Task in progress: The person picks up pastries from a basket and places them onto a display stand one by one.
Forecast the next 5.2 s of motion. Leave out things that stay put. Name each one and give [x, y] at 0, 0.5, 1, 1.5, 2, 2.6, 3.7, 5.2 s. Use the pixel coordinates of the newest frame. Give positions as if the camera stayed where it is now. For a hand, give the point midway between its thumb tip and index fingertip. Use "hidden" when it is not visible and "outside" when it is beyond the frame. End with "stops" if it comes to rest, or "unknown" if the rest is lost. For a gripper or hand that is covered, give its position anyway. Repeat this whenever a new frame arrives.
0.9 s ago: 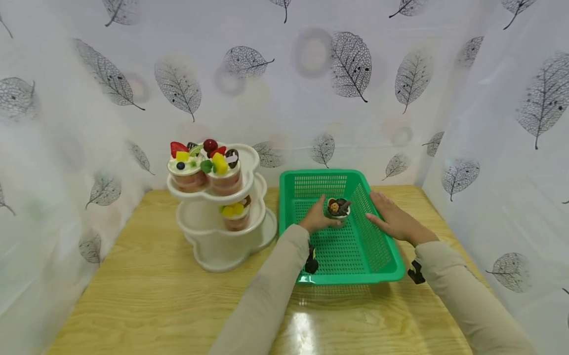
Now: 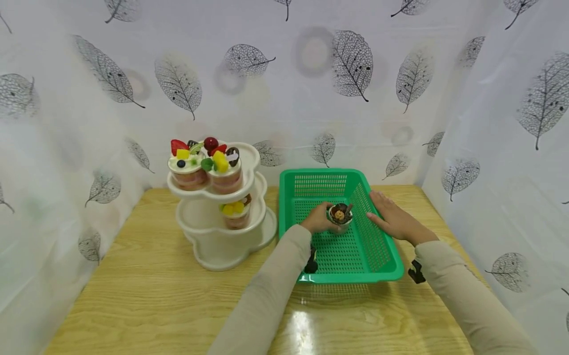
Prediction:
chocolate-topped dessert cup: [339, 216] [339, 220] [338, 205] [335, 194] [318, 197] [289, 216] [203, 228] [195, 228]
left hand: [337, 217] [340, 219] [339, 206] [337, 195] [322, 198] [288, 217] [201, 228] [191, 226]

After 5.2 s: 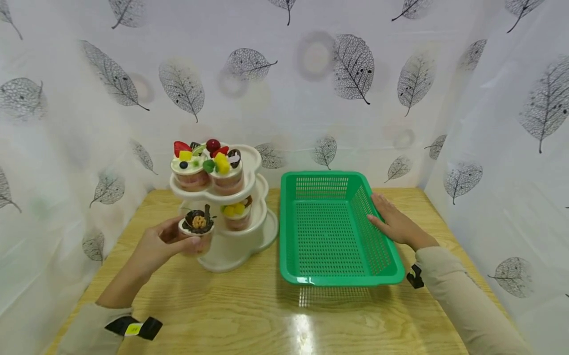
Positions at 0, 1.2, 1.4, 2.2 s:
chocolate-topped dessert cup: [196, 229] [193, 215] [196, 214] [199, 214]
left hand: [192, 227] [187, 206] [191, 205] [196, 208]

